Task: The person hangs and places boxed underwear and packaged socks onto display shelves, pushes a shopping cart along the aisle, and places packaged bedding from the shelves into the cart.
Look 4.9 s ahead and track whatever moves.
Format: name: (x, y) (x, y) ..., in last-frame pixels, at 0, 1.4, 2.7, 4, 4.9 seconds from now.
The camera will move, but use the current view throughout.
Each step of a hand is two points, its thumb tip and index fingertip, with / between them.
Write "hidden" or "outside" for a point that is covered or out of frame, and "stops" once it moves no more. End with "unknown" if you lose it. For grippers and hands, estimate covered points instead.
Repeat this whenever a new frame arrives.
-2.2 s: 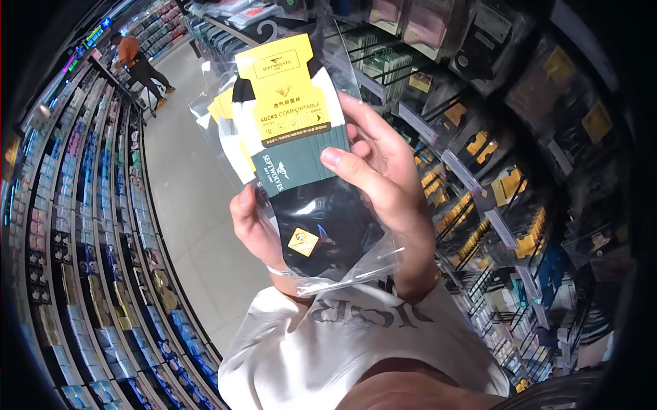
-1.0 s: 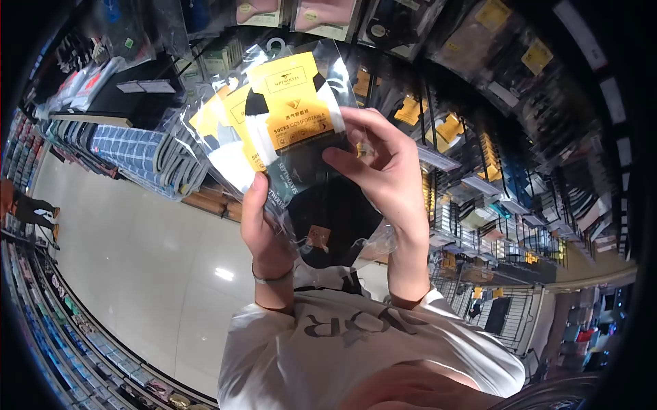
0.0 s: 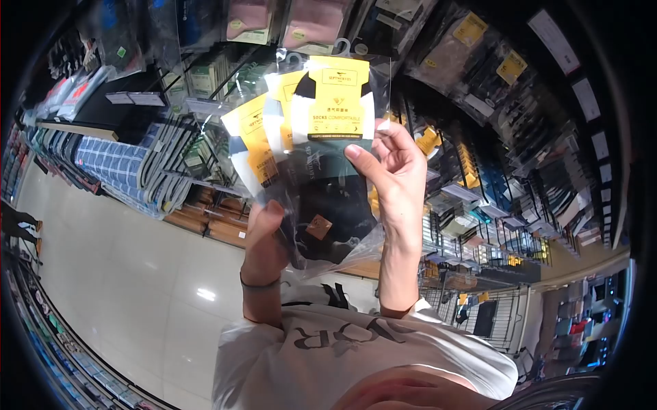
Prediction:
bunch of black sock packs with yellow labels: (316, 159) (362, 222) (372, 252) (381, 255) (438, 233)
left hand: (273, 199)/(294, 159) (339, 247)/(346, 214) (358, 260)/(400, 219) (361, 241)/(370, 225) (444, 219)/(440, 206)
right hand: (349, 153)/(365, 127) (407, 178)/(420, 134) (379, 206)/(384, 200) (392, 247)/(395, 221) (437, 234)/(445, 222)

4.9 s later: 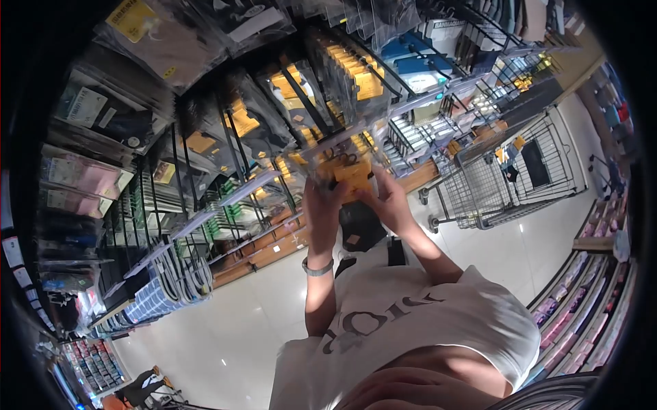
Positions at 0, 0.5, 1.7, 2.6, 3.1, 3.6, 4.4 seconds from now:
bunch of black sock packs with yellow labels: (354, 195) (360, 191) (346, 174) (342, 165) (338, 166) (307, 113) (298, 107)
left hand: (343, 182)/(333, 166) (320, 179)/(330, 170) (350, 169)/(322, 156) (339, 156)/(320, 146) (319, 151)/(301, 141) (300, 114)/(295, 113) (298, 126)/(281, 128)
right hand: (358, 193)/(363, 166) (368, 186)/(367, 160) (356, 177)/(356, 141) (344, 167)/(349, 135) (345, 156)/(345, 129) (317, 115)/(322, 97) (311, 117)/(323, 102)

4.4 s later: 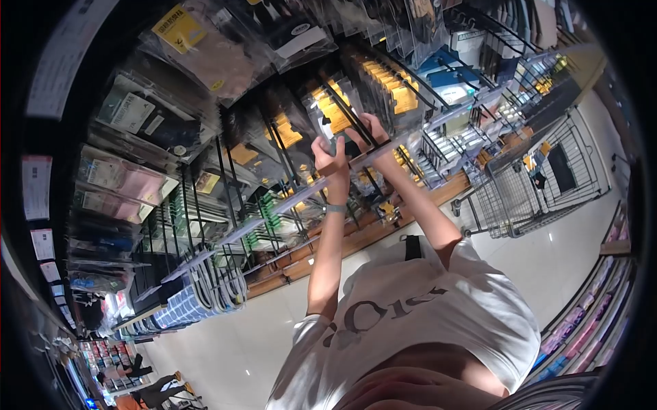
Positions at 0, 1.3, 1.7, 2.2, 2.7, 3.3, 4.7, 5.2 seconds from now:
blue sock pack with yellow label: hidden (543, 153) (543, 153) (543, 153) (540, 152) (537, 172) (549, 156) (563, 181)
black and green sock pack with yellow label: hidden (533, 171) (533, 171) (533, 171) (533, 171) (530, 170) (554, 166) (560, 197)
left hand: (340, 139)/(324, 141) (541, 302)/(544, 303) (567, 239)/(568, 239) (572, 186)/(571, 189) (559, 175)/(559, 177) (541, 172)/(533, 170) (551, 157)/(554, 154) (574, 198)/(569, 194)
right hand: (352, 131)/(363, 116) (558, 313)/(561, 306) (579, 259)/(579, 254) (588, 178)/(586, 175) (550, 151)/(549, 141) (542, 165)/(542, 166) (563, 152)/(559, 153) (592, 176)/(584, 167)

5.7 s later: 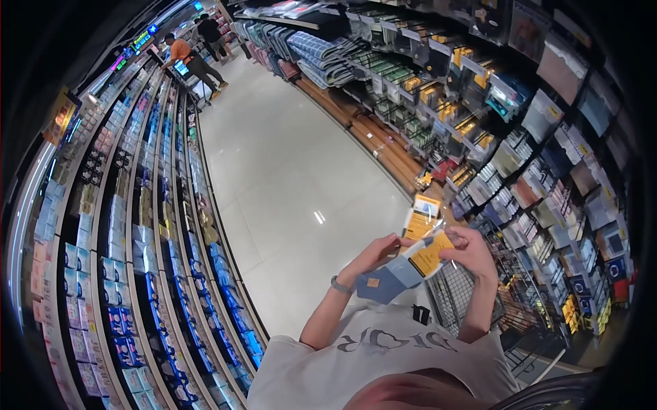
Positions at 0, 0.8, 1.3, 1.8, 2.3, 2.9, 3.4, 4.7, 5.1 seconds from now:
blue sock pack with yellow label: (409, 266) (353, 162) (346, 119) (318, 63) (314, 57) (299, 58) (312, 48) (307, 66) hidden
black and green sock pack with yellow label: (420, 223) (357, 124) (355, 98) (322, 41) (321, 37) (329, 36) (301, 46) (298, 56) (302, 57)
left hand: (396, 239)/(409, 239) (339, 128)/(352, 136) (329, 89)/(341, 94) (299, 35)/(309, 37) (297, 33)/(306, 34) (284, 38)/(292, 37) (287, 37)/(299, 34) (292, 44)/(297, 44) (292, 44)/(301, 44)
right hand: (441, 255)/(440, 235) (354, 104)/(353, 105) (338, 67)/(337, 69) (324, 32)/(327, 26) (322, 34)/(326, 28) (331, 40)/(335, 35) (304, 51)/(301, 45) (295, 30)/(298, 31) (300, 29)/(301, 31)

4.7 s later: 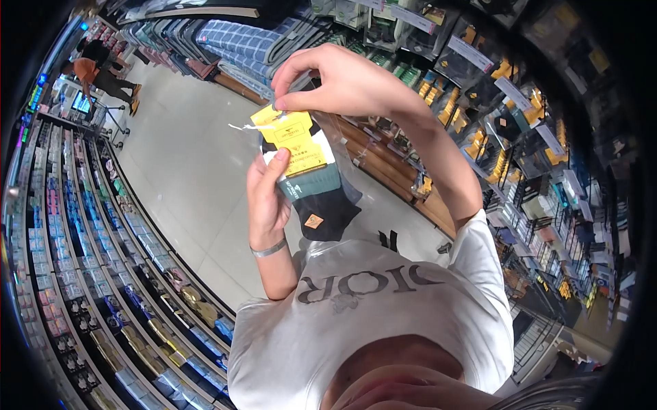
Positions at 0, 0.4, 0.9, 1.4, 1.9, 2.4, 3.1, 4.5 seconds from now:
black and green sock pack with yellow label: (306, 176) (316, 171) (350, 191) (389, 209) (443, 216) (511, 184) (538, 148) (531, 127)
left hand: (282, 151)/(292, 136) (279, 143)/(300, 131) (323, 163)/(329, 146) (378, 192)/(381, 176) (430, 221)/(440, 208) (524, 161)/(523, 155) (539, 142)/(539, 131) (534, 112)/(532, 107)
right hand: (287, 104)/(290, 96) (298, 90)/(294, 89) (354, 139)/(351, 131) (405, 182)/(406, 171) (456, 218)/(466, 212) (516, 177)/(519, 172) (542, 150)/(545, 144) (547, 122)/(545, 120)

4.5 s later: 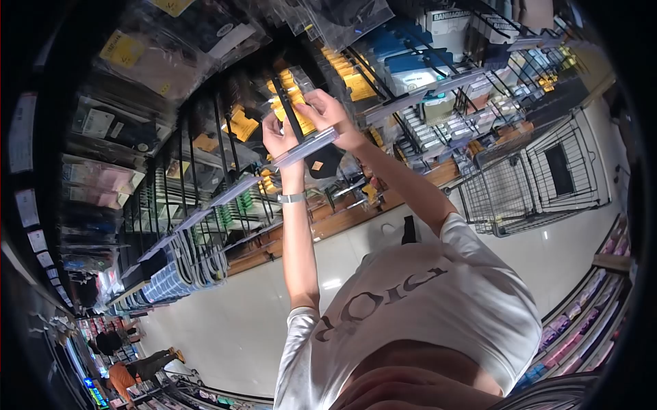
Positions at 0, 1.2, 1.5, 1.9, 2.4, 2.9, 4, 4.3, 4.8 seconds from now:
metal shopping cart: (524, 179) (524, 179) (524, 179) (524, 179) (524, 179) (515, 166) (521, 198) (513, 211) (479, 244)
left hand: (286, 115)/(281, 114) (475, 294)/(478, 285) (543, 281)/(544, 278) (569, 241)/(567, 238) (612, 190)/(611, 189) (608, 178)/(606, 179) (609, 168)/(607, 173) (605, 173)/(604, 178) (591, 201)/(588, 208)
right hand: (299, 106)/(300, 102) (483, 347)/(480, 344) (518, 330)/(516, 328) (580, 264)/(579, 260) (619, 217)/(619, 212) (632, 190)/(631, 186) (602, 156)/(601, 154) (600, 157)/(596, 157) (586, 183)/(582, 185)

